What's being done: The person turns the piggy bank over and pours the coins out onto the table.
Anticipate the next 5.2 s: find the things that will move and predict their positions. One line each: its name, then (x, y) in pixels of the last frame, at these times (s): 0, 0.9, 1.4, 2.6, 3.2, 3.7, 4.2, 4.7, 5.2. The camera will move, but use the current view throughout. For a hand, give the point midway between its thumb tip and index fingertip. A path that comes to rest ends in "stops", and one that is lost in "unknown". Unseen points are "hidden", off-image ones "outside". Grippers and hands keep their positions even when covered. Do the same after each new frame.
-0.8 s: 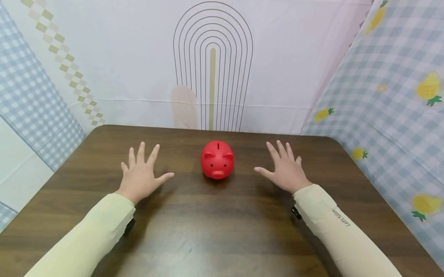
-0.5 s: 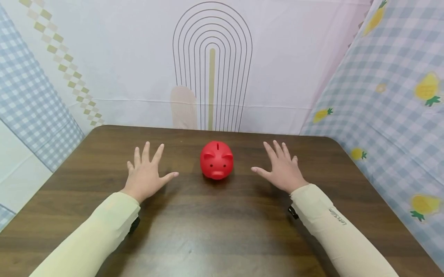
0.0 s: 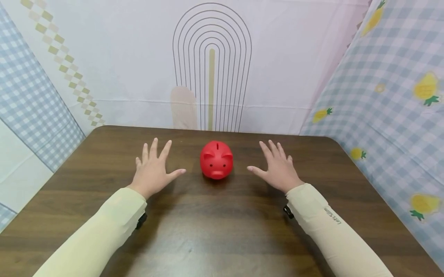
left hand: (179, 154) (188, 152) (194, 151) (210, 153) (211, 155) stops

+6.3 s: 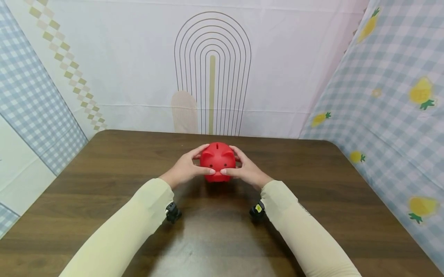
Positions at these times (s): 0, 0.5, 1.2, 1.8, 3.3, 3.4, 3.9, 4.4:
left hand: (214, 157) (215, 156) (216, 155) (215, 155) (215, 162) (215, 163) (218, 167) (220, 167)

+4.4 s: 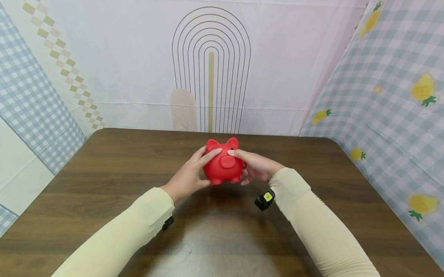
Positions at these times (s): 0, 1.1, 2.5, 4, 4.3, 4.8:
red piggy bank: (223, 162) (220, 160) (213, 153) stops
round black piggy bank plug: hidden (225, 177) (222, 163) (224, 157) stops
left hand: (219, 166) (216, 162) (210, 150) stops
right hand: (229, 157) (232, 148) (240, 149) (228, 158) stops

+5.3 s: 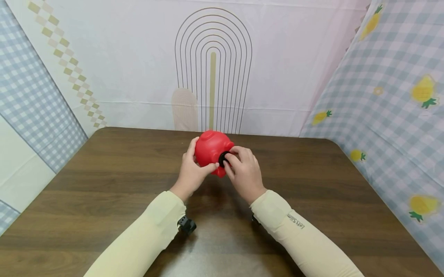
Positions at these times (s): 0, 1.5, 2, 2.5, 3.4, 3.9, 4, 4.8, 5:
round black piggy bank plug: (225, 159) (221, 162) (223, 159) (222, 160) (232, 158) (241, 156) (243, 156) (254, 158) (257, 161)
right hand: (226, 159) (224, 163) (226, 159) (226, 160) (235, 157) (244, 156) (246, 156) (256, 158) (258, 161)

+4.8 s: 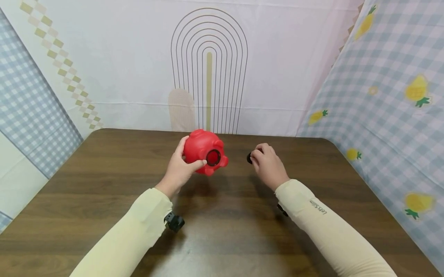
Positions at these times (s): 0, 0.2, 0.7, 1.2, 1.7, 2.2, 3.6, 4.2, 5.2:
red piggy bank: (204, 152) (204, 152) (205, 151) (205, 152) (205, 152) (206, 153) (209, 154) (212, 155) (215, 157)
round black piggy bank plug: (251, 158) (254, 161) (257, 167) (261, 171) (261, 174) (262, 176) stops
left hand: (202, 148) (202, 148) (203, 148) (203, 148) (203, 148) (204, 149) (206, 149) (208, 151) (212, 156)
right hand: (253, 158) (256, 161) (258, 167) (262, 171) (264, 173) (264, 175) (259, 167) (249, 159) (235, 147)

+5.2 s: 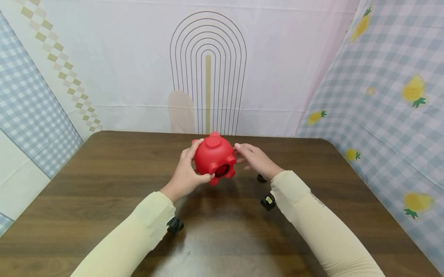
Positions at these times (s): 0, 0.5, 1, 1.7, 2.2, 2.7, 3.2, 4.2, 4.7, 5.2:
red piggy bank: (214, 158) (217, 159) (220, 161) (221, 162) (222, 164) (222, 164) (223, 164) (226, 159) (224, 159) (222, 162)
left hand: (212, 157) (215, 160) (217, 162) (219, 164) (219, 166) (219, 166) (219, 166) (215, 154) (216, 147) (217, 151)

